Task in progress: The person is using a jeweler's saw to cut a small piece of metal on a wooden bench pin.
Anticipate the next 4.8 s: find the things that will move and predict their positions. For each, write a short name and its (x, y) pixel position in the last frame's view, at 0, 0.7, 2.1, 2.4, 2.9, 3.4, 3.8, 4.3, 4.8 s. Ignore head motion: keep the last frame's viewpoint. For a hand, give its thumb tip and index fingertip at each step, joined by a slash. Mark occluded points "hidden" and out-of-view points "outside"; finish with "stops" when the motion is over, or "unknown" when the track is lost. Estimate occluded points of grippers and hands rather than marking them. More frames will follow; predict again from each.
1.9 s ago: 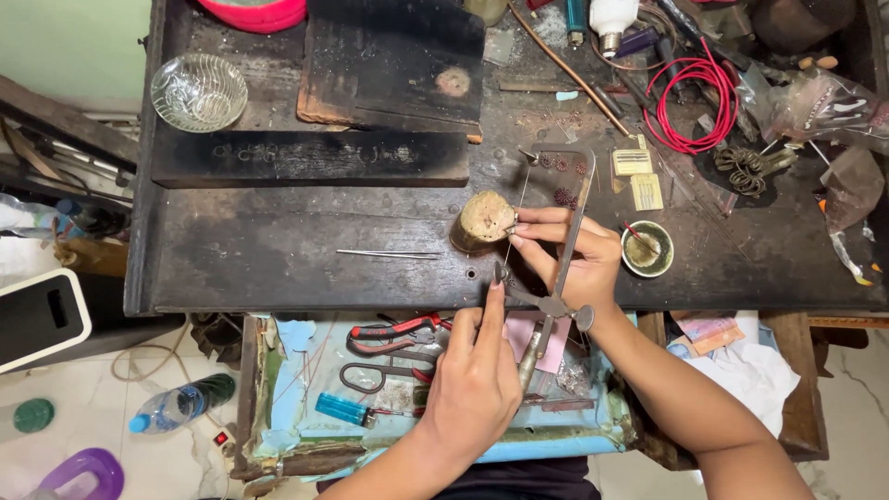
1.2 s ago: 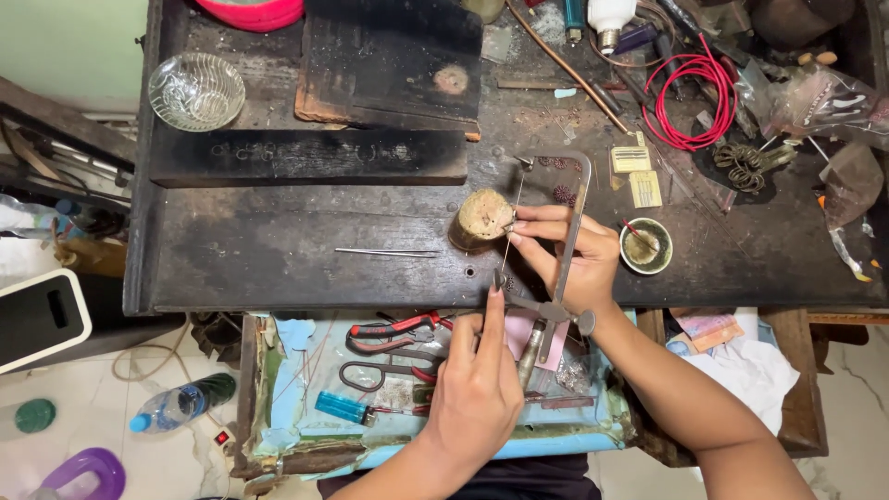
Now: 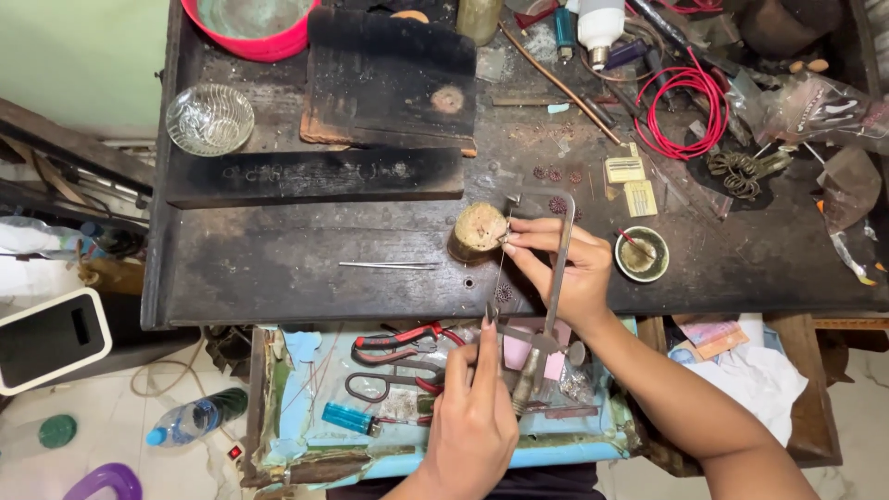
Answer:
jeweler's saw: (551, 308) (551, 311) (551, 294) (547, 305) (465, 286) (443, 277) (445, 268) (452, 262) (457, 259)
left hand: (488, 375)/(491, 326) (490, 377)/(490, 331) (496, 354)/(490, 309) (494, 364)/(488, 319) (487, 353)/(481, 316) (485, 352)/(482, 311) (489, 344)/(481, 303) (492, 340)/(487, 301) (493, 335)/(489, 302)

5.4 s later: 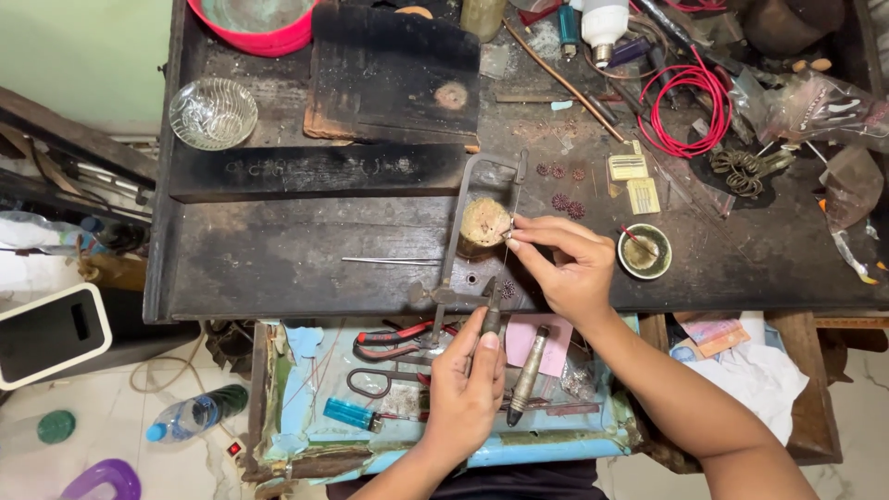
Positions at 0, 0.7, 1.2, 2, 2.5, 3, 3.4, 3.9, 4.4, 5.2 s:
jeweler's saw: (449, 264) (420, 288) (376, 166) (374, 171) (383, 171) (394, 177) (389, 176) (381, 178) (385, 180) (491, 288)
small metal piece: (507, 235) (510, 235) (505, 263) (498, 281) (492, 290) (495, 291) (491, 285) (491, 285) (492, 281) (510, 232)
left hand: (493, 340)/(498, 301) (482, 371)/(492, 370) (477, 279)/(457, 233) (478, 282)/(462, 247) (475, 280)/(461, 243) (481, 285)/(466, 246) (476, 282)/(462, 246) (477, 281)/(461, 247) (474, 277)/(459, 245) (480, 348)/(473, 296)
right hand: (510, 239)/(515, 235) (512, 241)/(518, 233) (504, 269)/(522, 259) (498, 290)/(515, 288) (484, 302)/(502, 298) (485, 307)/(505, 295) (489, 301)/(505, 272) (488, 300)/(504, 274) (490, 299)/(502, 268) (503, 243)/(516, 222)

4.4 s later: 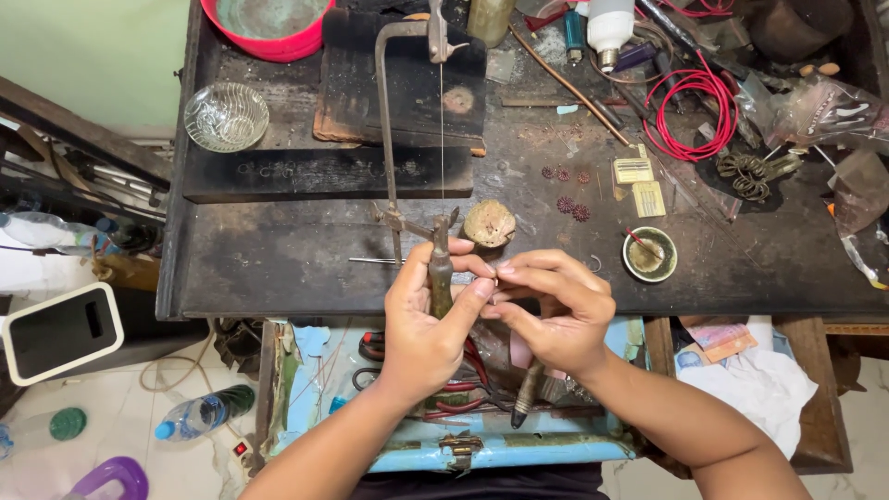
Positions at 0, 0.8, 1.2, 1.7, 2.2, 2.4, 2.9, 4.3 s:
jeweler's saw: (392, 183) (495, 291) (568, 279) (567, 271) (561, 267) (557, 266) stops
small metal piece: (496, 283) (515, 236) stops
left hand: (479, 280)/(464, 248) (484, 350)/(477, 298) (493, 339)/(498, 291) (495, 334)/(502, 287) (505, 332)/(499, 284) (502, 329)/(497, 283) stops
right hand: (494, 301)/(506, 271) (507, 247)/(521, 226) (513, 249)/(519, 243) (517, 246)/(520, 242) stops

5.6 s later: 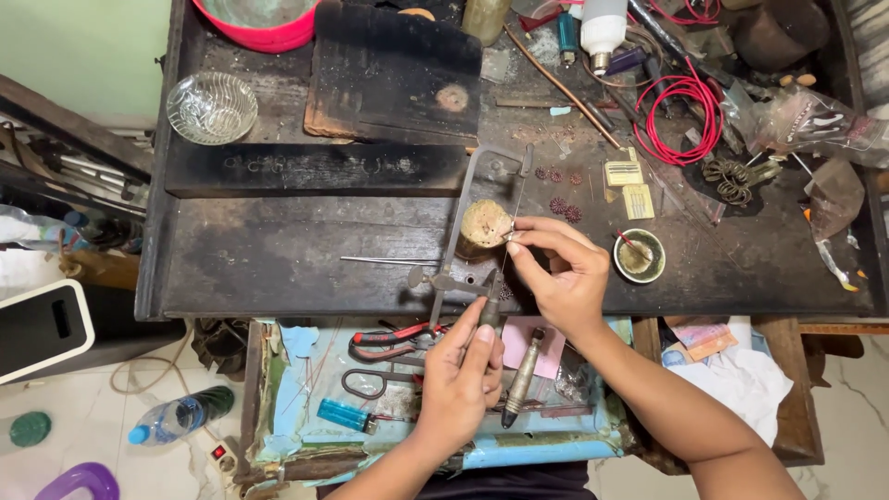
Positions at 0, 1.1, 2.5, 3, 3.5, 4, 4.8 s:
jeweler's saw: (450, 253) (448, 257) (447, 268) (456, 276) (533, 291) (551, 299) (551, 308)
left hand: (488, 332)/(484, 293) (489, 335)/(488, 296) (491, 344)/(493, 304) (494, 353)/(493, 312) (497, 355)/(490, 310) (498, 357)/(492, 312) (494, 365)/(492, 323)

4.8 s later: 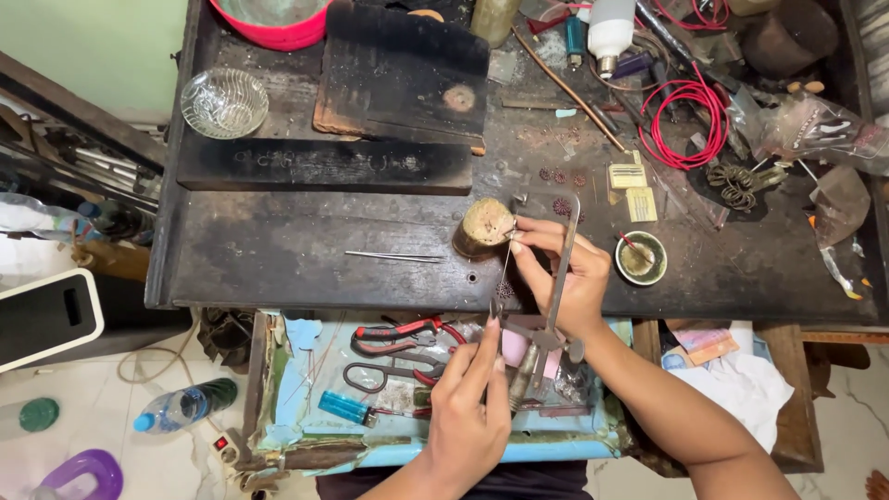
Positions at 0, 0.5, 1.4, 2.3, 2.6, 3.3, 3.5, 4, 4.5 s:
jeweler's saw: (553, 308) (559, 289) (557, 306) (557, 291) (556, 289) (478, 279) (471, 266) (454, 264) (448, 267)
left hand: (495, 363)/(494, 322) (498, 345)/(496, 301) (498, 362)/(495, 320) (498, 348)/(497, 303) (498, 349)/(497, 302) (491, 348)/(499, 315) (494, 336)/(489, 298) (493, 336)/(493, 298) (488, 341)/(489, 302)

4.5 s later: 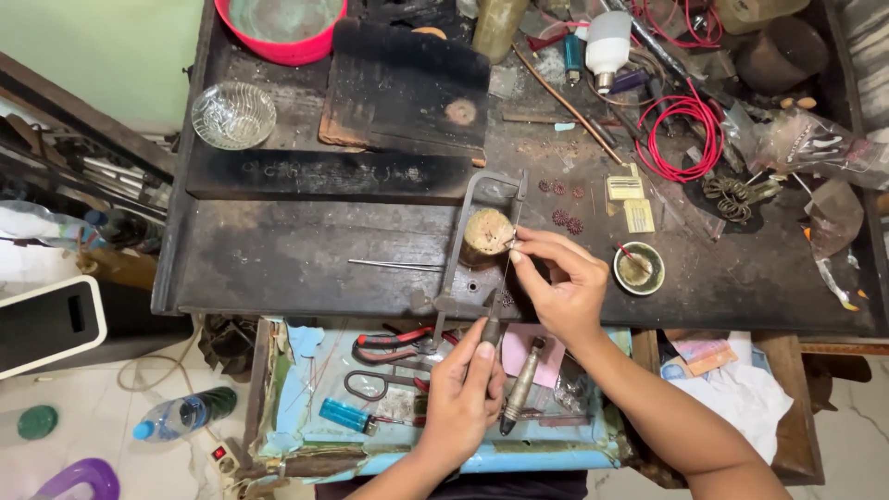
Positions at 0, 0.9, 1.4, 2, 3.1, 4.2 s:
jeweler's saw: (450, 275) (450, 269) (557, 300) (558, 302) (546, 301) (449, 278)

